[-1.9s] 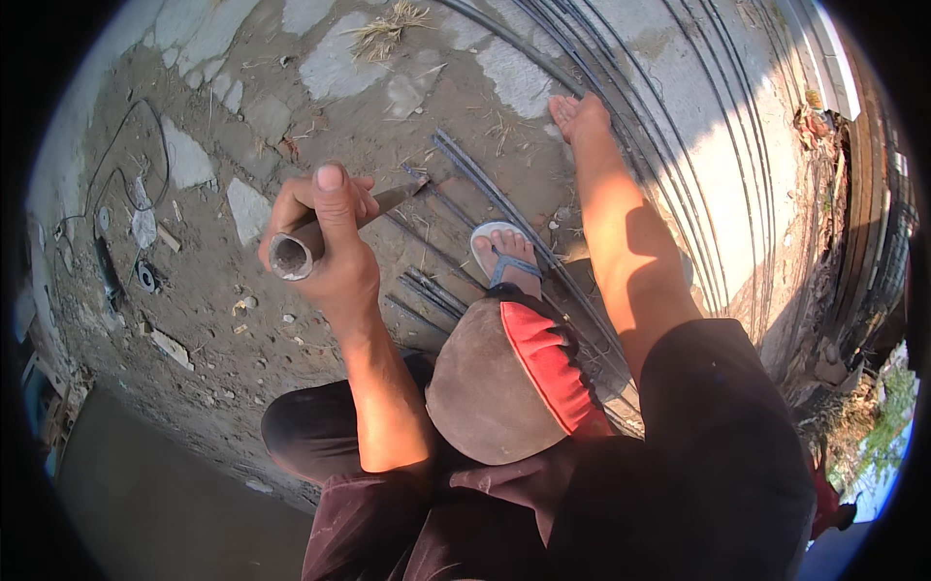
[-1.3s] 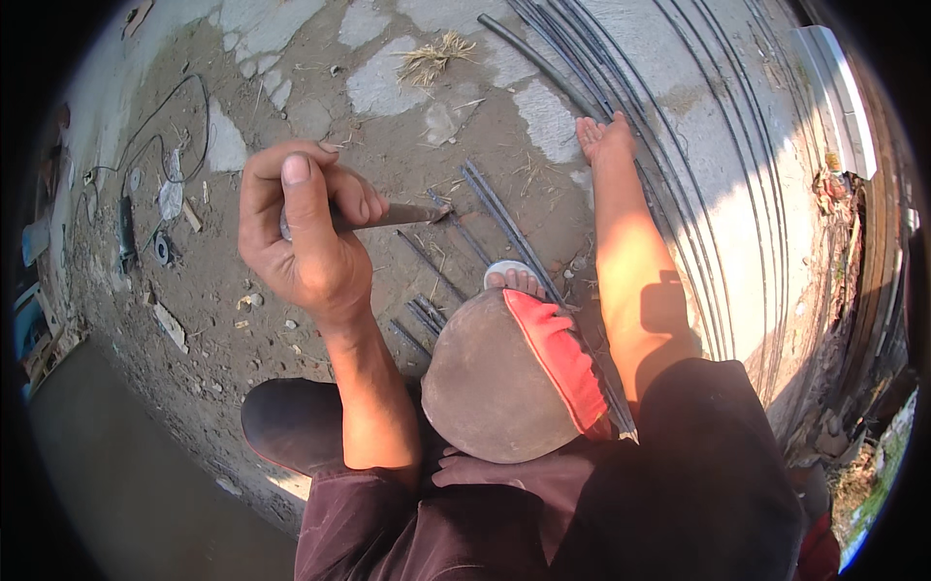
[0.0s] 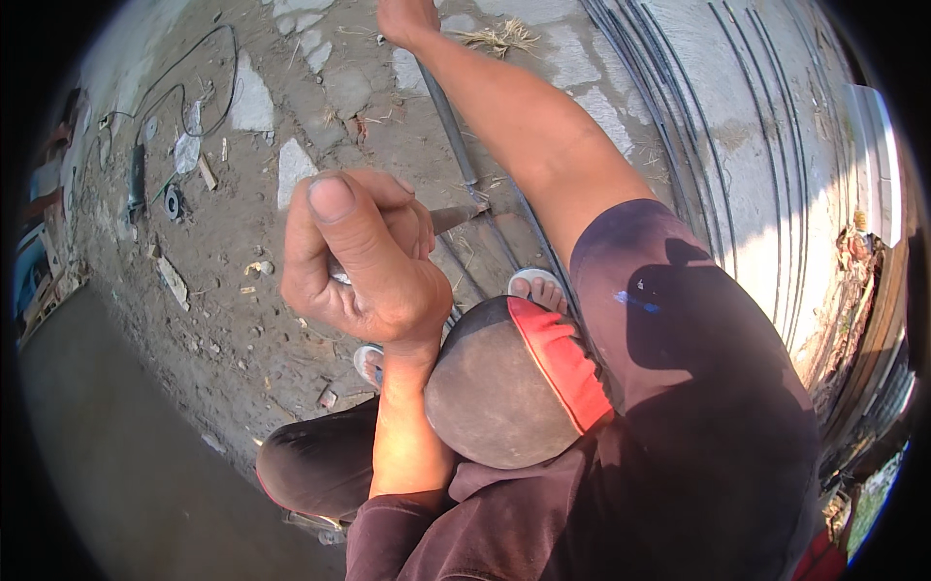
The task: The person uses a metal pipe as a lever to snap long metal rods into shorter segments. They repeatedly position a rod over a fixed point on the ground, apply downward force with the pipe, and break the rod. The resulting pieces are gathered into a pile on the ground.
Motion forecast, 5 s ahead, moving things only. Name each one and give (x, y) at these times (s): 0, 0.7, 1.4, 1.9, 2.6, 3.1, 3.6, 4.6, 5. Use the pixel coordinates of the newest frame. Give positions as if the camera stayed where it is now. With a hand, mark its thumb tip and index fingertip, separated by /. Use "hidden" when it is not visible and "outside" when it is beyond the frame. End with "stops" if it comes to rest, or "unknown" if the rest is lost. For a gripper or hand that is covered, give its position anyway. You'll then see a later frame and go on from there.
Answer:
rusty rebar bending tool: (433, 222) (462, 204) (441, 224) (386, 222) (430, 216) (484, 67) (450, 118) (391, 225) (453, 275)
grey metal lever pipe: (441, 102) (454, 92) (432, 95) (394, 78) (453, 101) (499, 164) (632, 412) (467, 229) (480, 235)
left hand: (302, 186)/(396, 196) (382, 150)/(412, 184) (367, 142)/(397, 171) (293, 120)/(339, 156) (317, 86)/(355, 119) (518, 2)/(522, 47) (609, 36)/(584, 83) (341, 138)/(402, 192) (439, 225)/(457, 236)
right hand: outside (388, 2)/(405, 12) (349, 4)/(379, 5) (316, 22)/(342, 37) outside/(381, 15) outside (820, 378)/(705, 329) (476, 282)/(498, 275) (525, 325)/(543, 328)

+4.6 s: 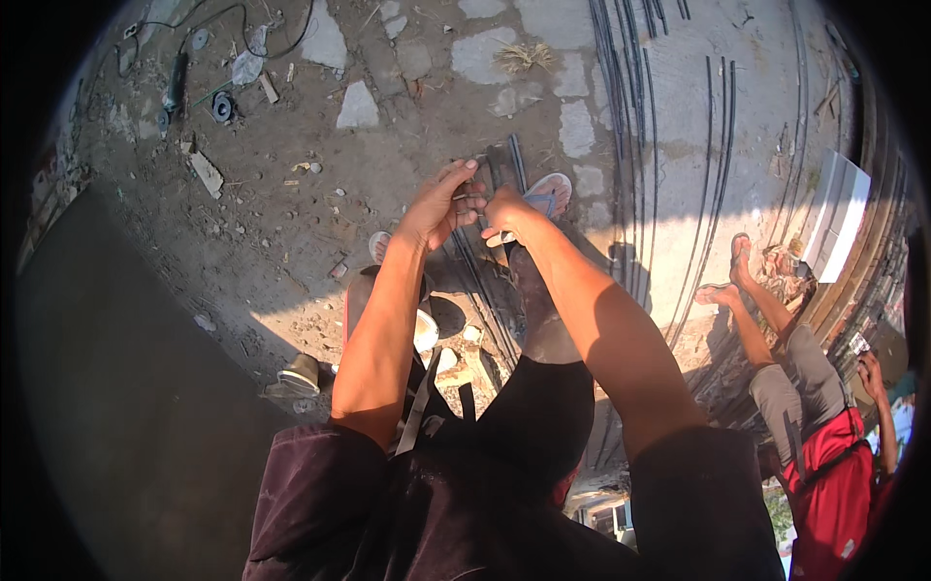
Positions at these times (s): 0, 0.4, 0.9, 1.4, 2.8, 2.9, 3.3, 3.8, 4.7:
rusty rebar bending tool: (468, 189) (478, 206) (483, 178) (486, 172) (432, 279) (452, 284) (417, 266) (473, 229) (448, 199)
grey metal lever pipe: (490, 189) (490, 184) (491, 170) (507, 202) (547, 253) (527, 231) (468, 223) (575, 142) (555, 118)
long steel rebar rod: (487, 190) (487, 190) (487, 190) (487, 190) (487, 190) (487, 190) (481, 251) (447, 174) (447, 174)
long steel rebar rod: (516, 167) (516, 167) (516, 167) (516, 167) (516, 167) (516, 167) (516, 167) (516, 167) (516, 192)
left hand: (462, 157)/(468, 170) (473, 179)/(483, 189) (489, 181)/(493, 188) (483, 177)/(490, 184) (426, 323)/(435, 327) (447, 339)/(453, 339) (415, 340)/(420, 335) (473, 246)/(479, 237) (457, 190)/(456, 191)
right hand: (486, 210)/(495, 207) (504, 235)/(512, 239) (514, 251)/(528, 251) (512, 273)/(522, 275) (545, 281)/(552, 280) (523, 263)/(535, 257) (466, 263)/(480, 262) (580, 182)/(594, 177) (513, 185)/(526, 176)

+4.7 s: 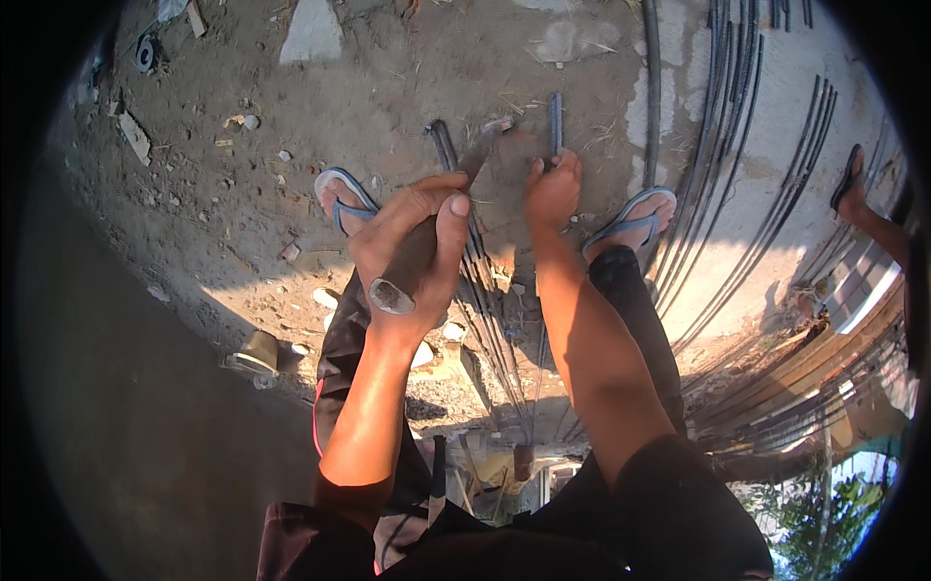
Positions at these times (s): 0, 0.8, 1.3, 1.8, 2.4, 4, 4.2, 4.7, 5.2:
rusty rebar bending tool: (441, 215) (463, 203) (478, 201) (484, 201) (482, 190) (517, 216) (512, 216) (530, 268) (525, 255)
grey metal lever pipe: (652, 94) (652, 94) (652, 94) (652, 94) (652, 94) (626, 171) (618, 159) (607, 60) (524, 8)
long steel rebar rod: (553, 182) (513, 175) (515, 173) (517, 174) (533, 205) stops
left hand: (463, 199)/(459, 197) (488, 218)/(482, 216) (503, 225)/(498, 224) (510, 227)/(507, 224) (526, 222)/(498, 240) (559, 158)/(539, 192) (551, 157)/(532, 189) (552, 215)/(523, 229) (545, 200)/(513, 205)
right hand: (541, 163)/(563, 153) (516, 156)/(530, 147) (518, 152)/(528, 144) (518, 155)/(527, 151) (527, 167)/(545, 162) (627, 179)/(625, 151) (621, 178)/(619, 151) outside/(610, 2) outside

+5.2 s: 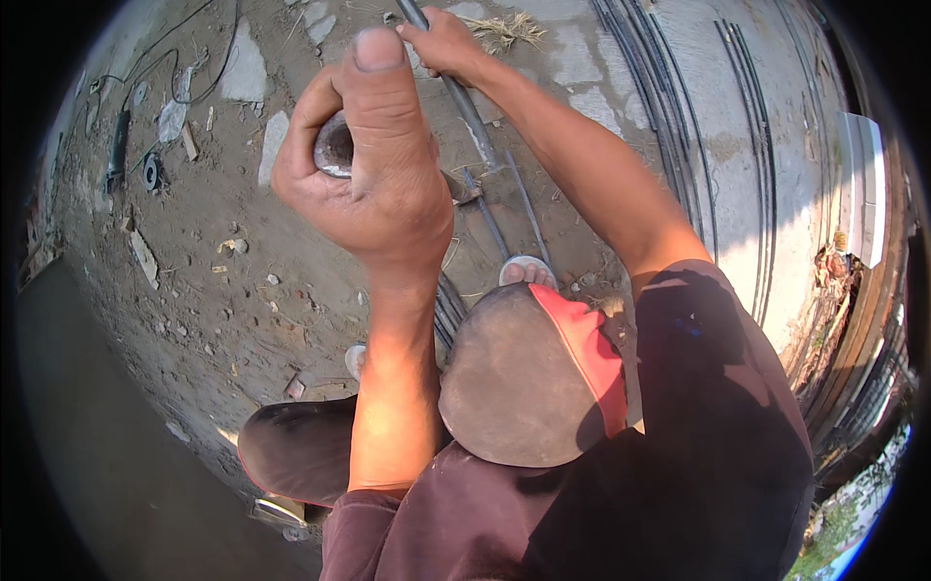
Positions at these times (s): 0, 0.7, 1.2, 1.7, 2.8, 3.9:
rusty rebar bending tool: (422, 174) (428, 200) (399, 225) (393, 236) (477, 240) (480, 201)
grey metal lever pipe: (451, 84) (583, 147) (574, 143) (589, 187) (544, 106) (424, 87)
left hand: (361, 32)/(396, 131) (359, 45)/(397, 128) (329, 105)/(356, 187) (346, 128)/(366, 202) (375, 121)/(421, 203) (356, 167)/(418, 196)
right hand: (396, 25)/(410, 28) (558, 159)/(548, 141) (560, 167)/(550, 152) (572, 202)/(557, 185) (498, 20)/(514, 23) (390, 38)/(408, 31)

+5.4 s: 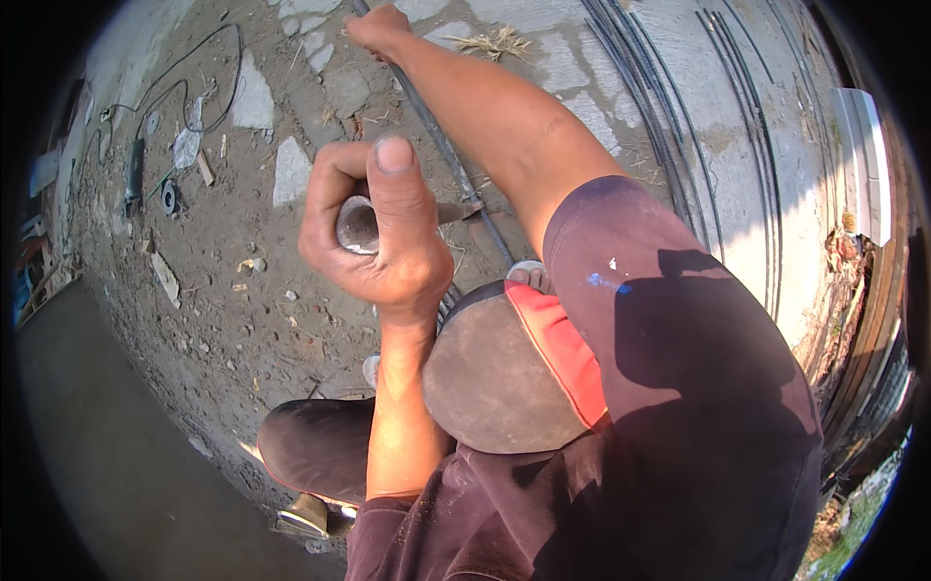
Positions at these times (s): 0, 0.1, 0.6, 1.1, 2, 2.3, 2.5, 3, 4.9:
rusty rebar bending tool: (433, 214) (430, 215) (436, 211) (441, 215) (445, 199) (448, 160) (476, 152) (397, 158) (500, 115)
grey metal lever pipe: (413, 99) (407, 97) (402, 105) (409, 101) (415, 115) (382, 71) (371, 63) hidden (580, 239)
left hand: (385, 139)/(400, 174) (383, 137)/(399, 178) (390, 133)/(405, 174) (384, 130)/(405, 172) (396, 109)/(416, 190) (463, 68)/(490, 153) (497, 63)/(510, 129) (413, 80)/(446, 133) (545, 68)/(524, 115)
right hand: (347, 27)/(364, 24) (345, 27)/(358, 27) (329, 41)/(335, 49) (341, 31)/(352, 34) (341, 31)/(352, 26) (335, 29)/(343, 29) (324, 25)/(332, 28) (313, 33)/(329, 39) (777, 224)/(661, 289)

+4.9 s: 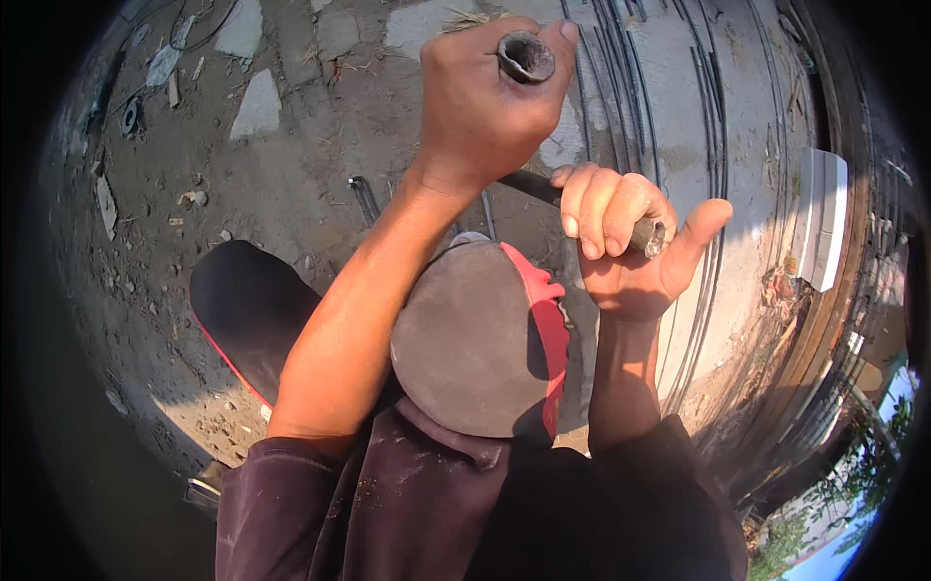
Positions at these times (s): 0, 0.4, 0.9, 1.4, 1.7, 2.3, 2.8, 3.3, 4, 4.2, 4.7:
rusty rebar bending tool: (516, 70) (473, 108) (442, 153) (401, 186) (405, 166) (412, 202) (343, 266) (209, 178) (164, 361) (150, 329) (134, 354)
grey metal lever pipe: (560, 195) (559, 204) (470, 198) (455, 242) (469, 258) (560, 194) (563, 314) (442, 285) (381, 289) (330, 231) (331, 238)
long steel rebar rod: (456, 205) (456, 205) (456, 205) (456, 205) (456, 205) (456, 205) (456, 205) (456, 205) (456, 205) (423, 273) (431, 285)
left hand: (571, 43)/(538, 76) (517, 65)/(474, 78) (421, 116)/(431, 142) (396, 197)/(411, 198) (407, 190)/(422, 193) (416, 199)/(428, 210) (350, 333)/(336, 332) (192, 296)/(227, 287) (175, 450)/(192, 441) (150, 439)/(173, 423) (130, 438)/(153, 421)
right hand: (741, 214)/(628, 255) (508, 177)/(500, 125) (492, 276)/(497, 281) (426, 313)/(466, 310) (466, 337)/(484, 347) (554, 243)/(578, 273) (581, 368)/(562, 365) (408, 323)/(440, 321) (347, 292)/(332, 301) (300, 244)/(300, 261) (284, 256)/(300, 278)

